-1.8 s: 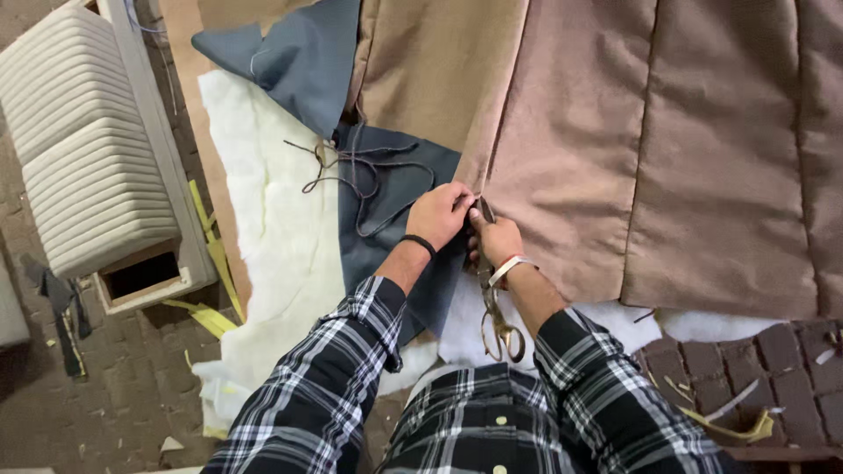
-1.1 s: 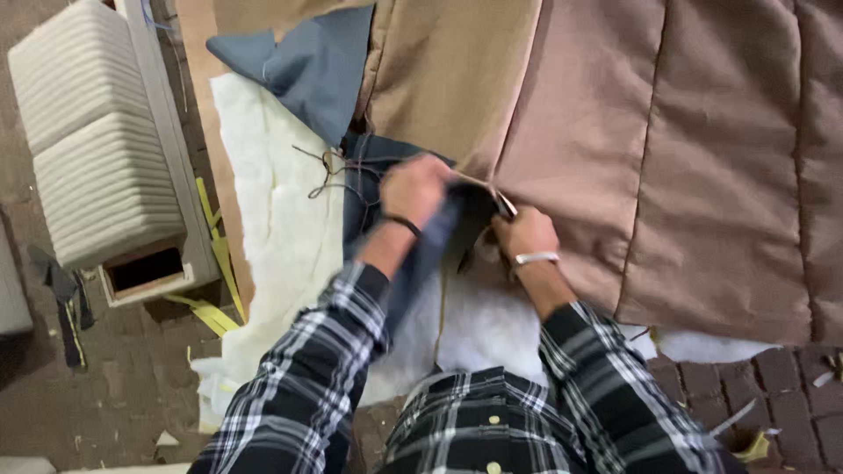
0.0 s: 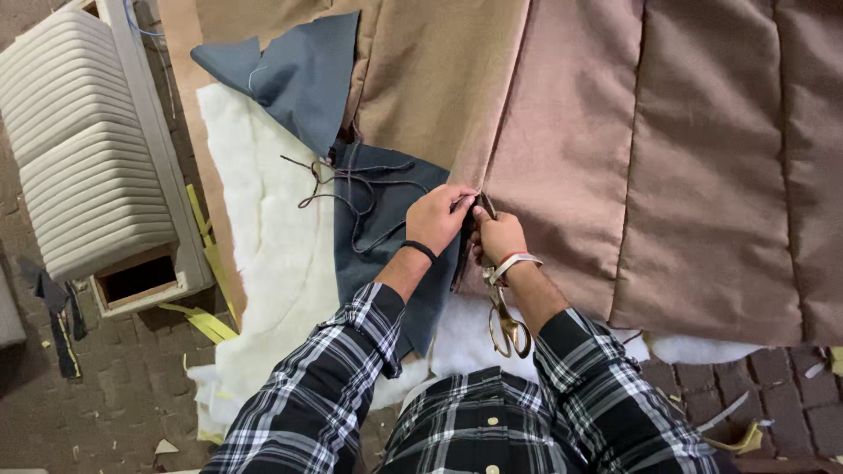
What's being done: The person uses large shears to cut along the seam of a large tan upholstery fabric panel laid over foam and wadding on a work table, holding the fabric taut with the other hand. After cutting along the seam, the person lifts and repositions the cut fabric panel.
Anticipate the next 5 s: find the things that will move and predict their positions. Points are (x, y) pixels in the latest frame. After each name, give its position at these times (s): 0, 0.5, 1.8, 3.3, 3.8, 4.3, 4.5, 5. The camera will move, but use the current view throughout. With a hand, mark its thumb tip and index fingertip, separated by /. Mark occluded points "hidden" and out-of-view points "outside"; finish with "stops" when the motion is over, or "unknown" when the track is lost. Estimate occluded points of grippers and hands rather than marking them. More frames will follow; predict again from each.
large brass-handled shears: (497, 278) (512, 275) (520, 261) (529, 182) (567, 188) (587, 210) (590, 216) (534, 248)
large tan upholstery fabric panel: (566, 161) (568, 157) (582, 140) (587, 137) (608, 118) (608, 103) (609, 105) (603, 114)
left hand: (471, 197)/(471, 192) (467, 188)/(464, 184) (486, 178)/(494, 168) (479, 153)/(484, 150) (478, 137)/(488, 134) (430, 95)/(428, 105) (458, 139)/(461, 138) (483, 151)/(483, 146)
right hand: (476, 207)/(475, 227) (487, 205)/(494, 217) (499, 197)/(497, 215) (509, 169)/(523, 172) (541, 186)/(552, 193) (564, 218)/(580, 212) (556, 217)/(571, 218) (507, 187)/(506, 207)

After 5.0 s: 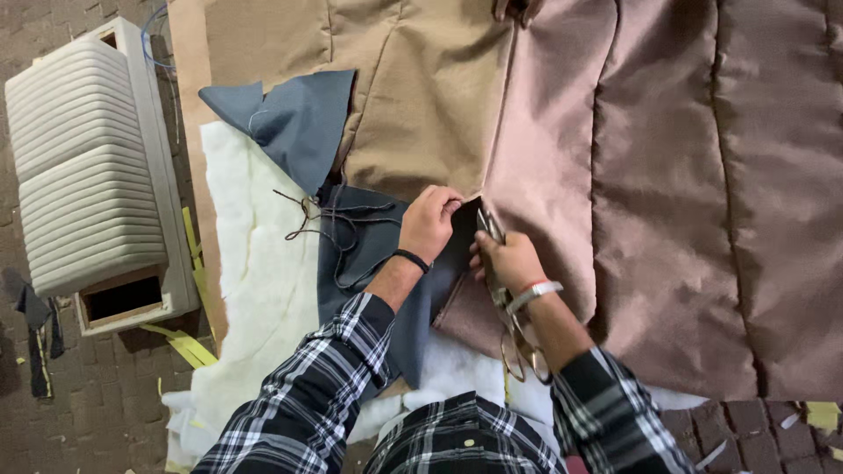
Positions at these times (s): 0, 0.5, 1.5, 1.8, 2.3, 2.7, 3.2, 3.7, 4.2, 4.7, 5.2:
large brass-handled shears: (502, 292) (503, 279) (518, 199) (530, 216) (506, 252) (499, 247) (482, 248) (484, 240) (498, 235) (513, 225) (557, 158)
large tan upholstery fabric panel: (560, 178) (557, 180) (558, 169) (560, 163) (554, 166) (554, 168) (558, 166) (560, 162) (563, 158) (566, 157) (590, 145)
left hand: (457, 202)/(456, 198) (462, 202)/(464, 199) (438, 154)/(436, 156) (464, 172)/(476, 162) (474, 162)/(471, 160) (473, 164)/(473, 163) (473, 165)/(474, 163) (471, 165)/(473, 162) (473, 162)/(475, 159) (474, 160)/(471, 152) (424, 116)/(426, 119)
right hand: (479, 234)/(478, 252) (479, 210)/(478, 229) (504, 194)/(512, 182) (502, 190)/(520, 191) (481, 189)/(480, 208) (479, 178)/(479, 196) (481, 172)/(478, 191) (483, 162)/(476, 180) (487, 162)/(484, 179) (495, 155)/(504, 164) (539, 152)/(553, 151)

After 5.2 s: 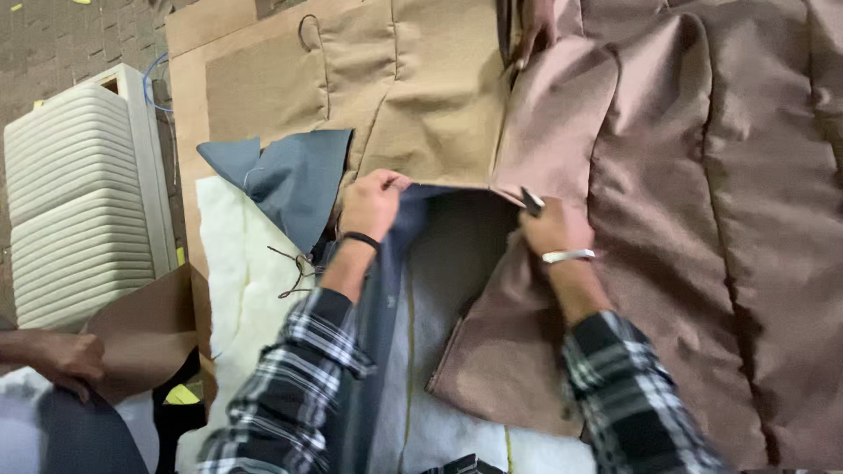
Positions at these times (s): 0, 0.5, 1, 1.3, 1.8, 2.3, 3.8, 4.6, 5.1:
large brass-handled shears: (537, 220) (555, 257) (522, 264) (514, 267) (513, 266) (511, 255) (506, 248) (527, 246) (561, 199)
large tan upholstery fabric panel: (566, 211) (580, 210) (572, 203) (572, 205) (576, 201) (571, 205) (584, 196) (595, 200) (620, 199)
left hand: (412, 184)/(414, 186) (488, 201)/(493, 185) (489, 178)/(486, 174) (490, 178)/(487, 174) (489, 175)/(487, 170) (482, 182)/(481, 180) (486, 181)/(486, 175) (502, 171)/(502, 169) (526, 204)/(523, 199)
right hand: (520, 214)/(534, 212) (526, 226)/(540, 233) (496, 200)/(496, 218) (493, 195)/(495, 216) (495, 192)/(494, 213) (496, 180)/(491, 197) (502, 172)/(493, 188) (508, 166)/(509, 187) (544, 196)/(564, 179)

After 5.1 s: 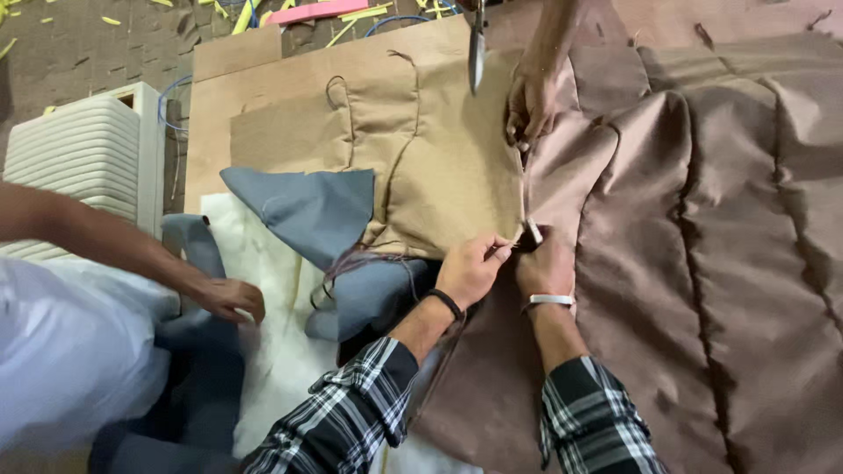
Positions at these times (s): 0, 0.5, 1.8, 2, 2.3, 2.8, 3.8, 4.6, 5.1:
large brass-handled shears: (537, 246) (651, 260) outside outside outside outside outside outside outside
large tan upholstery fabric panel: (586, 250) (632, 280) (816, 151) outside outside outside outside outside outside
left hand: (506, 246)/(504, 242) (557, 280)/(550, 274) outside outside outside outside outside outside outside
right hand: (523, 242)/(541, 229) (635, 258)/(647, 239) outside outside outside outside outside outside outside

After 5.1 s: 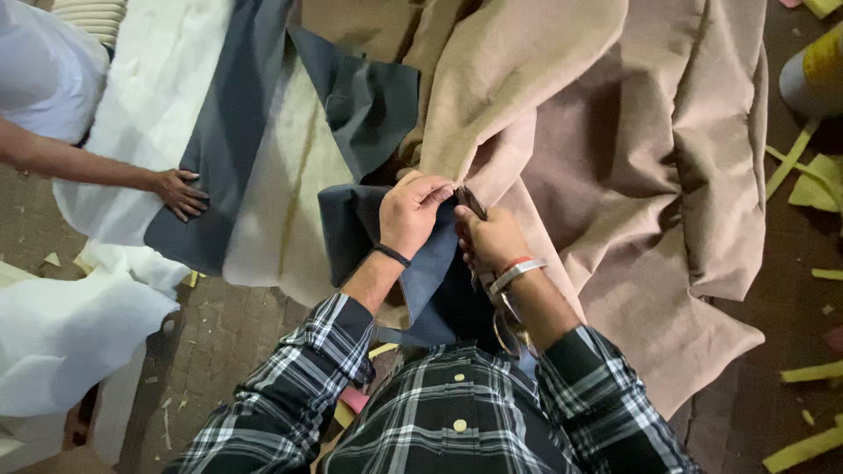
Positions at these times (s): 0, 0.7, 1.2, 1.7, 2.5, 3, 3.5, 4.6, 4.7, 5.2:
large brass-handled shears: (490, 274) (493, 277) (498, 188) (539, 220) (512, 267) (513, 270) (499, 217) (559, 199) (543, 176) (371, 136)
large tan upholstery fabric panel: (560, 165) (557, 165) (549, 147) (560, 146) (560, 166) (562, 166) (561, 158) (510, 98) (497, 73) (442, 90)
left hand: (450, 188)/(447, 182) (448, 194)/(444, 189) (430, 178)/(428, 178) (442, 203)/(447, 200) (467, 205)/(463, 200) (468, 208)/(464, 201) (460, 194)/(454, 189) (282, 133)/(279, 126) (219, 104)/(215, 95) (284, 156)/(271, 143)
right hand: (459, 206)/(461, 231) (462, 206)/(463, 228) (485, 187)/(498, 172) (514, 214)/(536, 198) (479, 214)/(488, 239) (483, 215)/(489, 236) (482, 215)/(506, 186) (524, 172)/(538, 184) (506, 145)/(522, 158) (332, 100)/(347, 113)

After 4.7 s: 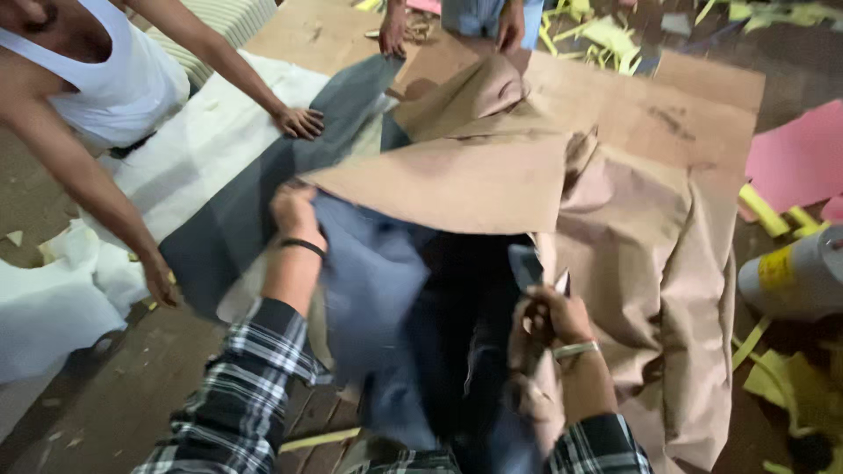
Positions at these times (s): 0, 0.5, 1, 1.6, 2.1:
large brass-handled shears: (560, 323) (429, 249) (447, 377) outside outside
large tan upholstery fabric panel: (547, 237) (501, 236) (491, 296) (477, 316) (465, 321)
left hand: (312, 185)/(310, 177) (343, 238)/(332, 223) (392, 285)/(385, 266) (306, 174)/(332, 175) (326, 300)/(307, 280)
right hand: (533, 288)/(545, 303) (407, 213)/(415, 225) (469, 309)/(474, 303) outside outside

